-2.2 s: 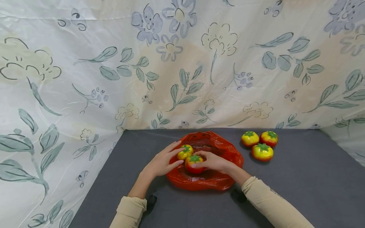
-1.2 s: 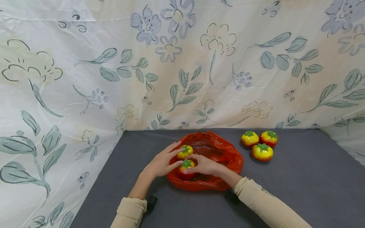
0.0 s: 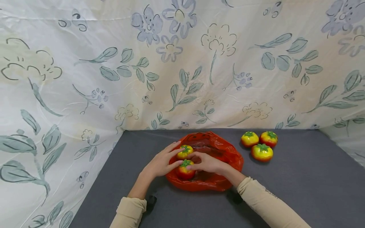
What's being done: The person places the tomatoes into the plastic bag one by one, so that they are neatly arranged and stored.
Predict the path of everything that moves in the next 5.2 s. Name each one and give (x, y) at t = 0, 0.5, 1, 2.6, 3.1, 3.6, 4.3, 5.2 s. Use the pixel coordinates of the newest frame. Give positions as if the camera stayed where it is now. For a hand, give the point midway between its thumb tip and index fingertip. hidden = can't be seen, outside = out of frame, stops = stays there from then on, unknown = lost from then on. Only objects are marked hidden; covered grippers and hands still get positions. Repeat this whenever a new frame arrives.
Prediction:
right hand: (188, 164) (193, 157) (199, 149) (222, 131) (230, 129) (236, 128) (244, 126) (258, 125)

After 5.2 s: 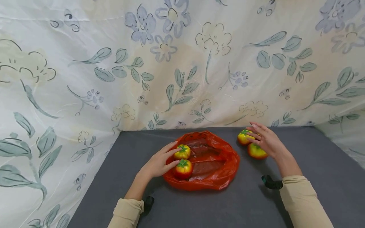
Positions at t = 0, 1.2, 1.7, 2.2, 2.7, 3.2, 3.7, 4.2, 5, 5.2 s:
red and yellow tomato: (258, 151) (258, 151) (258, 151) (258, 151) (258, 151) (258, 151) (258, 149) (257, 149) (258, 147) (258, 143)
right hand: (254, 124) (269, 126) (270, 131) (269, 132) (265, 136) (260, 140) (257, 143) (256, 145) (258, 141) (258, 137)

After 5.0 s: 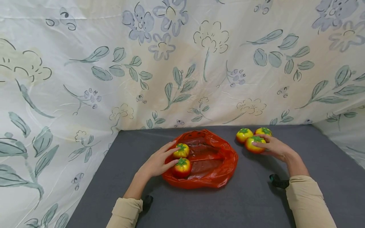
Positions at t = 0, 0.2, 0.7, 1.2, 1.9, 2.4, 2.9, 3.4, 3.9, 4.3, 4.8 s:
red and yellow tomato: (255, 145) (255, 141) (254, 133) (250, 131) (244, 130) (241, 129) (238, 131) (235, 132) (229, 133) (225, 132) (215, 133)
right hand: (256, 139) (256, 135) (257, 128) (253, 125) (247, 125) (246, 124) (243, 126) (240, 128) (233, 128) (229, 128) (217, 130)

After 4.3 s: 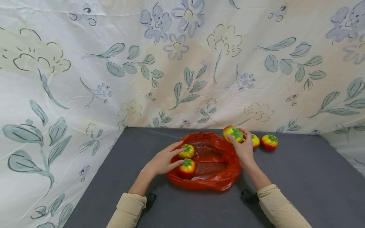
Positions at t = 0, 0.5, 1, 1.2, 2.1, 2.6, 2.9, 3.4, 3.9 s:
red and yellow tomato: (233, 134) (222, 135) (214, 138) (212, 140) (203, 146) (202, 148) (201, 148) (199, 147) (198, 146)
right hand: (236, 131) (224, 132) (216, 135) (214, 136) (204, 142) (202, 144) (201, 144) stops

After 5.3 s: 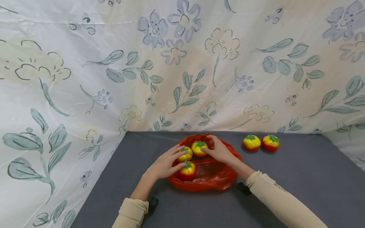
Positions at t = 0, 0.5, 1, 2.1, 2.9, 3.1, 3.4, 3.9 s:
right hand: (206, 143) (250, 128) (270, 131) (277, 136) (274, 138) (274, 139) stops

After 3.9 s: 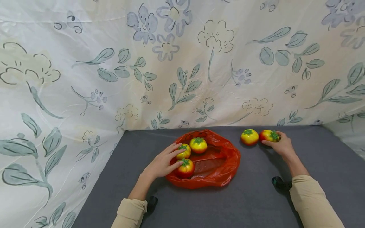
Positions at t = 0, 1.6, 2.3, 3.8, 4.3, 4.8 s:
red and yellow tomato: (269, 137) (275, 135) (274, 131) (256, 127) (253, 126) (245, 128)
right hand: (274, 136) (281, 134) (280, 128) (261, 123) (257, 123) (249, 124)

